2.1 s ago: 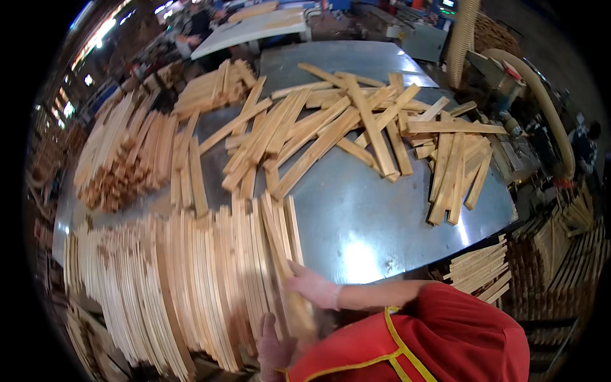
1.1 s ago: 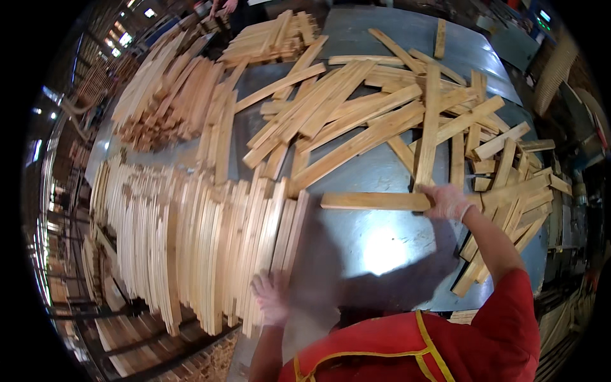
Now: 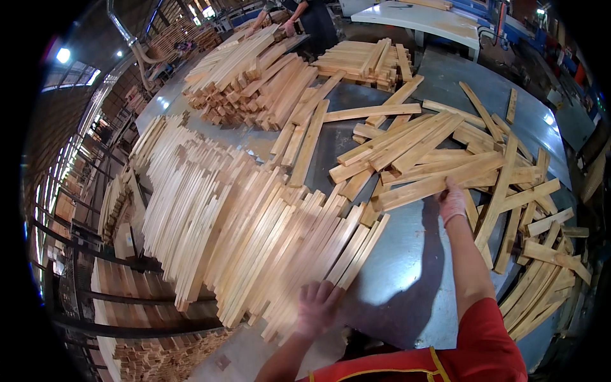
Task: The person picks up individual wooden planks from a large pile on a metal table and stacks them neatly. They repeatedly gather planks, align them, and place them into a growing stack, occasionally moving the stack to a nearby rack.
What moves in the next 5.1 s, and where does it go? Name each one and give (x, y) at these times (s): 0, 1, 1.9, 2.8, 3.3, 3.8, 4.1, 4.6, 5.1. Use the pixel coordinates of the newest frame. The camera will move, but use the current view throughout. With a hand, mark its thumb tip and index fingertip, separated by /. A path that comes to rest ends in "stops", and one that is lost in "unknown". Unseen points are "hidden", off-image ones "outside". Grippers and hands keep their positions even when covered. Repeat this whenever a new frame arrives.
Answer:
wooden plank: (441, 181) (494, 274) (374, 265) (358, 287) hidden hidden hidden hidden hidden
wooden plank: (496, 196) (496, 196) (452, 277) (389, 272) (389, 272) (389, 272) (394, 272) (387, 277) (378, 269)
wooden plank: hidden (536, 291) (536, 291) (536, 291) (443, 231) (403, 286) (374, 266) hidden hidden
short wooden plank: hidden hidden hidden (501, 112) (508, 96) stops
wooden plank: hidden hidden hidden hidden hidden hidden hidden (519, 258) (442, 258)
left hand: (338, 305)/(341, 291) (383, 314)/(385, 283) (357, 320)/(356, 300) (394, 320)/(396, 301) (384, 327)/(387, 308) (356, 330)/(359, 308) (351, 321)/(351, 301) (350, 321)/(346, 297) (351, 321)/(352, 299)
right hand: (447, 178)/(446, 179) (480, 272)/(505, 268) (454, 280)/(456, 271) (512, 175)/(520, 165) (489, 254)/(489, 244) (387, 315)/(395, 306) (371, 296)/(386, 275) (395, 311)/(394, 288) (478, 280)/(479, 250)

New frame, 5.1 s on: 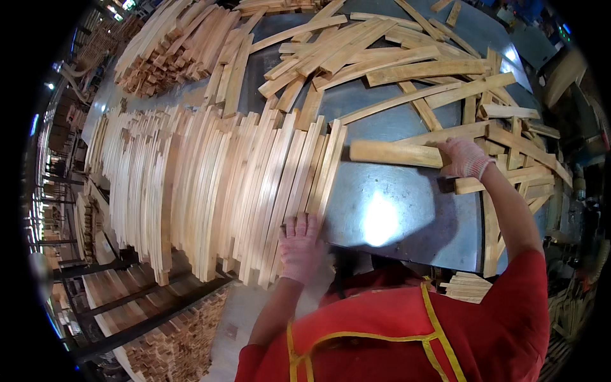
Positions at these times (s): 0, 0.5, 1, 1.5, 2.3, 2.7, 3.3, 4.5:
wooden plank: (396, 154) (338, 176) (336, 172) (336, 172) hidden hidden hidden hidden
long wooden plank: (401, 102) (401, 102) (401, 102) (386, 144) (347, 193) (341, 185) hidden hidden
wooden plank: hidden hidden hidden (484, 134) (484, 134) (459, 120) (410, 178) hidden
wooden plank: hidden (483, 166) (483, 166) (483, 166) (483, 166) (483, 166) (483, 166) (473, 210)
left hand: (319, 240)/(311, 215) (331, 242)/(315, 212) (322, 244)/(309, 218) (323, 246)/(307, 218) (339, 250)/(330, 220) (331, 252)/(328, 225) (336, 249)/(331, 220) (389, 253)/(384, 231)
right hand: (443, 172)/(436, 142) (344, 195)/(347, 181) (374, 138)/(375, 140) (384, 141)/(381, 143) (375, 192)/(375, 175) (469, 128)/(462, 110) (393, 193)/(403, 182) (480, 185)/(503, 183)

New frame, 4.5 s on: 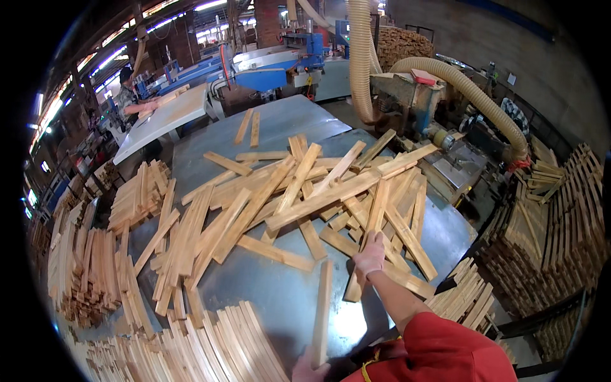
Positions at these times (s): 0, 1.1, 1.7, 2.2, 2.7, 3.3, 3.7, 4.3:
wooden plank: (323, 310) (244, 317) hidden hidden hidden hidden hidden hidden
long wooden plank: (325, 199) (276, 238) (290, 303) (287, 352) hidden hidden hidden hidden
wooden plank: hidden hidden (318, 261) (320, 264) (336, 268) (329, 276) (328, 271) (313, 336)
wooden plank: hidden hidden hidden hidden (349, 297) (347, 329) (287, 339) hidden
left hand: (330, 362)/(315, 351) (304, 378)/(288, 363) outside/(272, 373) outside (349, 354)/(330, 333) (359, 381)/(339, 366) (320, 376)/(298, 369) outside
right hand: (357, 253)/(373, 231) (277, 249)/(266, 235) (290, 307)/(285, 294) (312, 305)/(301, 291) (330, 312)/(312, 307) (351, 262)/(343, 246) (350, 296)/(344, 285) (372, 285)/(351, 268)

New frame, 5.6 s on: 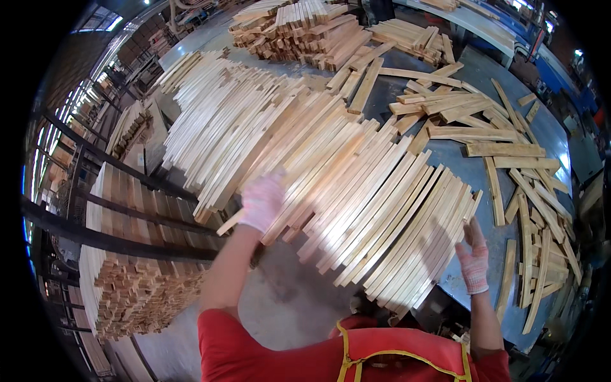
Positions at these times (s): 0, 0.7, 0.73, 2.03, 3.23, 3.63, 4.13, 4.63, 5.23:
wooden plank: (506, 280) (508, 277) (507, 278) (451, 256) (433, 249) (433, 249) hidden hidden hidden
wooden plank: hidden (530, 252) (530, 252) (530, 252) (527, 233) (497, 261) (462, 256) hidden hidden
left hand: (278, 193)/(280, 181) (393, 279)/(401, 253) (402, 284)/(410, 258) (431, 281)/(436, 262) (429, 288)/(440, 272) (401, 291)/(402, 268) (380, 310)/(377, 303) (414, 294)/(410, 284) (372, 214)/(367, 192)
right hand: (451, 250)/(471, 223) (502, 272)/(515, 266) (498, 274)/(510, 268) (430, 310)/(440, 289) (520, 240)/(532, 223) (492, 253)/(493, 245) (471, 245)/(473, 242) (462, 279)/(459, 272) (463, 272)/(473, 249)

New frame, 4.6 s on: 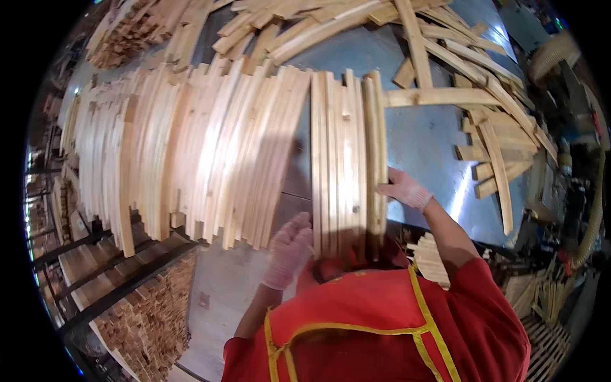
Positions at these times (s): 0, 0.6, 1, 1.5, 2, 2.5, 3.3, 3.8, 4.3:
bundle of wooden planks: (347, 162) (344, 159) (360, 158) (346, 160) (399, 54) (342, 178) (315, 172) stops
wooden plank: hidden (204, 115) (125, 189) hidden hidden hidden hidden hidden hidden
wooden plank: hidden hidden hidden hidden hidden hidden (433, 98) (413, 161) (358, 168)
left hand: (309, 230)/(305, 217) (216, 169)/(204, 149) (138, 197)/(127, 187) (328, 169)/(310, 157) (381, 102)/(335, 54) (288, 176)/(289, 148) (281, 178)/(272, 165) (272, 224)/(255, 204) (224, 238)/(222, 234)
right hand: (376, 187)/(375, 178) (369, 181)/(374, 148) (381, 183)/(393, 165) (363, 148)/(379, 137) (408, 98)/(415, 77) (362, 189)/(361, 167) (350, 188)/(352, 163) (397, 156)/(396, 157) (357, 148)/(374, 138)

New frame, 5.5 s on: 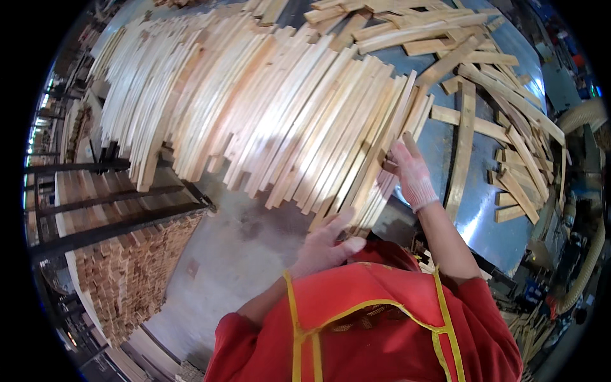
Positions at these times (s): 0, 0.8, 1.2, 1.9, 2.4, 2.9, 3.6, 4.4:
wooden plank: hidden (424, 179) (418, 165) (402, 159) (400, 156) (403, 160) (389, 157) (375, 161)
wooden plank: hidden (316, 130) (312, 131) (307, 127) (305, 119) (306, 112) (316, 135) hidden
left hand: (357, 239)/(355, 217) (270, 196)/(280, 193) (295, 186)/(292, 162) (268, 199)/(272, 201) (259, 185)/(274, 185) (288, 137)/(290, 131) (296, 172)/(284, 142) (221, 199)/(243, 187)
right hand: (390, 145)/(400, 135) (406, 194)/(428, 171) (399, 188)/(418, 164) (385, 166)/(409, 150) (387, 164)/(409, 149) (389, 166)/(411, 151) (394, 161)/(409, 151) (367, 169)/(380, 161)

